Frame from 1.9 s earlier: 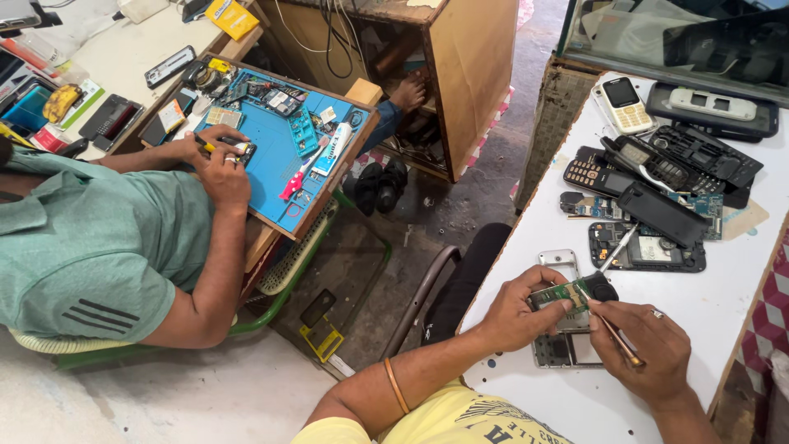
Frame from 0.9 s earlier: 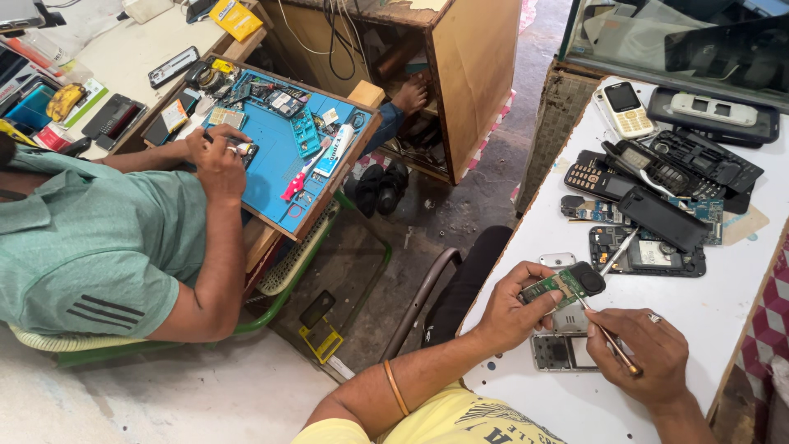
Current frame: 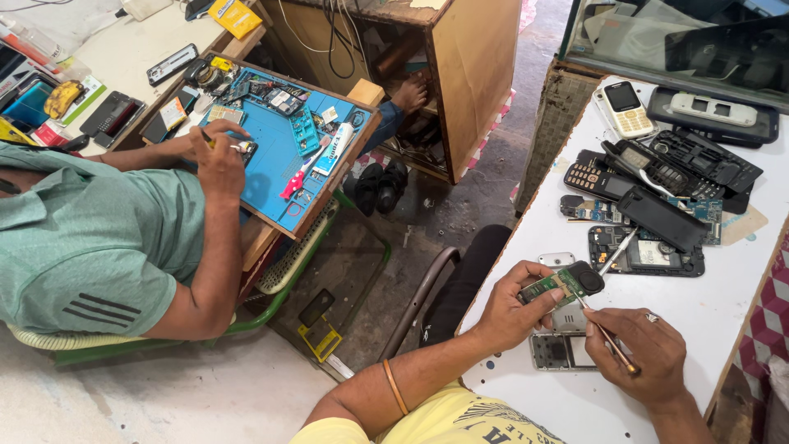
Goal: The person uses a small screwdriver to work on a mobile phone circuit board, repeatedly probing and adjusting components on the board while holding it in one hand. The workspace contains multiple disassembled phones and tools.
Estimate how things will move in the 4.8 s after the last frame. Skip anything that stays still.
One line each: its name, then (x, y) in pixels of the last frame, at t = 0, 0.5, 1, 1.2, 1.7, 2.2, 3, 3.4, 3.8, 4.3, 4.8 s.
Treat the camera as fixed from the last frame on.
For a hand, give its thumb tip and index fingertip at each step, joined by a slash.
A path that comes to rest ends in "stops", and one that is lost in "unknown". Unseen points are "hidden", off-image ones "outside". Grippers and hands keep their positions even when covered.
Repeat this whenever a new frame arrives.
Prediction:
green phone circuit board with black speaker: (562, 286) (562, 285) (562, 283) (563, 283) (560, 282) (560, 282) (562, 283) (562, 282) (551, 269) (564, 277) (572, 284)
small copper-handled screwdriver: (607, 335) (607, 336) (606, 334) (606, 334) (606, 335) (607, 334) (599, 330) (600, 329) (598, 323) (605, 316) (594, 319)
left hand: (557, 294)/(553, 279) (558, 293)/(554, 279) (557, 292)/(558, 274) (558, 292)/(558, 274) (556, 294)/(555, 275) (557, 294)/(554, 276) (559, 292)/(558, 276) (559, 290)/(556, 273) (546, 289)/(546, 253) (552, 292)/(559, 265) (555, 292)/(558, 266)
right hand: (594, 325)/(593, 311) (594, 326)/(593, 311) (593, 326)/(592, 310) (593, 325)/(592, 311) (594, 326)/(593, 310) (593, 324)/(592, 310) (584, 324)/(582, 308) (586, 323)/(583, 307) (589, 319)/(589, 306) (592, 304)/(592, 292) (584, 315)/(583, 296)

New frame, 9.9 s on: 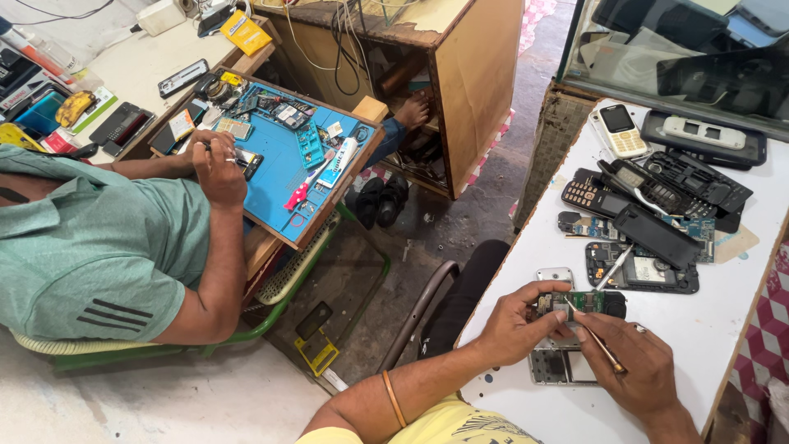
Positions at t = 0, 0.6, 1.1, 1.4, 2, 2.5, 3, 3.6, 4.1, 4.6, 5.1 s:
green phone circuit board with black speaker: (582, 303) (581, 304) (573, 286) (576, 292) (578, 294) (575, 295) (584, 303) (582, 307) stops
left hand: (561, 315)/(569, 290) (560, 315)/(567, 290) (551, 301)/(556, 275) (552, 304)/(558, 276) (553, 304)/(561, 277) (550, 305)/(558, 279) (560, 312)/(567, 287) stops
right hand: (583, 337)/(583, 315) (582, 338)/(581, 317) (582, 325)/(582, 312) (574, 322)/(575, 307) (576, 323)/(578, 308) (574, 324)/(575, 309) (581, 337)/(580, 320) (583, 340)/(583, 319) stops

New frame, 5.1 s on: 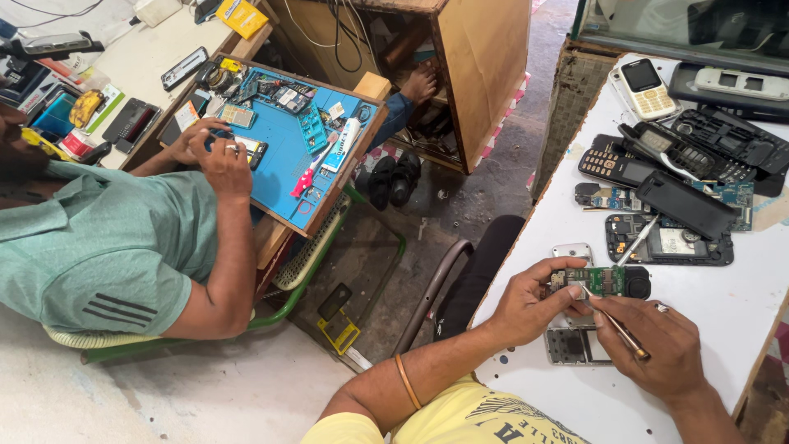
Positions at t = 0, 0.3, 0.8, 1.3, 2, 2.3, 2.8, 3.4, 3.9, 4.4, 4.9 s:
small copper-handled screwdriver: (615, 322) (615, 323) (614, 323) (613, 323) (613, 323) (614, 324) (614, 321) (620, 323) (667, 310) (659, 311) (660, 313)
left hand: (574, 291)/(583, 265) (575, 291)/(583, 265) (574, 291)/(583, 265) (573, 291)/(583, 265) (573, 291)/(581, 265) (573, 292)/(581, 266) (570, 288)/(579, 262) (571, 287)/(579, 262) (560, 276)/(567, 255) stops
right hand: (601, 319)/(599, 297) (600, 319)/(598, 299) (599, 319)/(598, 299) (599, 319)/(598, 299) (600, 320)/(596, 300) (599, 321)/(597, 301) (600, 317)/(600, 297) (603, 317)/(602, 303) (650, 301)/(650, 286) (638, 302)/(643, 291) (639, 303)/(644, 291)

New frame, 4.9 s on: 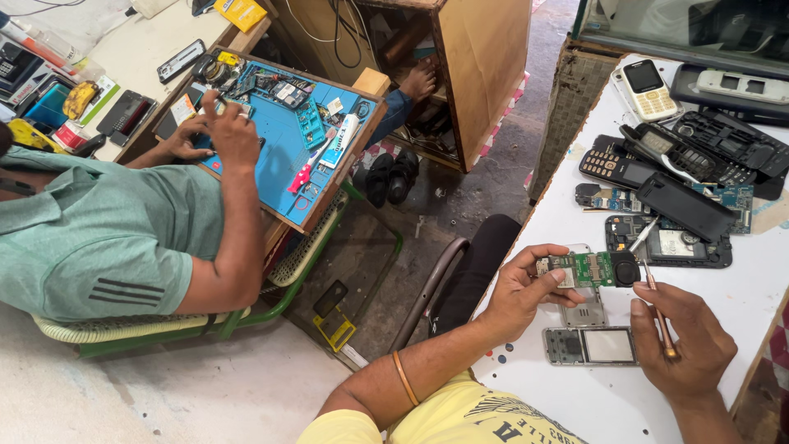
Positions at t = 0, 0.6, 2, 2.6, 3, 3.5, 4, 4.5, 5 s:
small copper-handled screwdriver: (660, 312) (645, 320) (619, 316) (623, 317) (621, 314) (618, 307) (619, 311) stops
left hand: (559, 273)/(567, 254) (567, 279)/(569, 255) (571, 284)/(578, 258) (574, 281)/(582, 255) (565, 278)/(572, 253) (574, 283)/(583, 258) (575, 287)/(584, 261) stops
right hand: (638, 301)/(644, 290) (629, 311)/(628, 301) (605, 311)/(606, 295) (606, 309)/(609, 294) (610, 309)/(611, 292) (606, 304)/(608, 287) (606, 308)/(607, 289) (601, 310)/(600, 289) (601, 312)/(599, 292)

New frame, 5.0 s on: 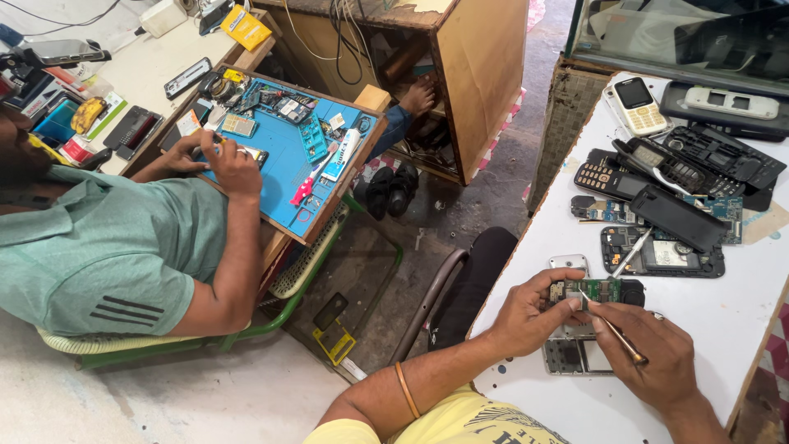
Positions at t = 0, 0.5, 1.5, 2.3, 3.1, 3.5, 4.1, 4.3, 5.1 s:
left hand: (574, 303)/(581, 277) (575, 303)/(583, 277) (577, 304)/(583, 278) (576, 303)/(583, 277) (572, 307)/(570, 268) (583, 312)/(584, 271) (583, 321)/(585, 276) stops

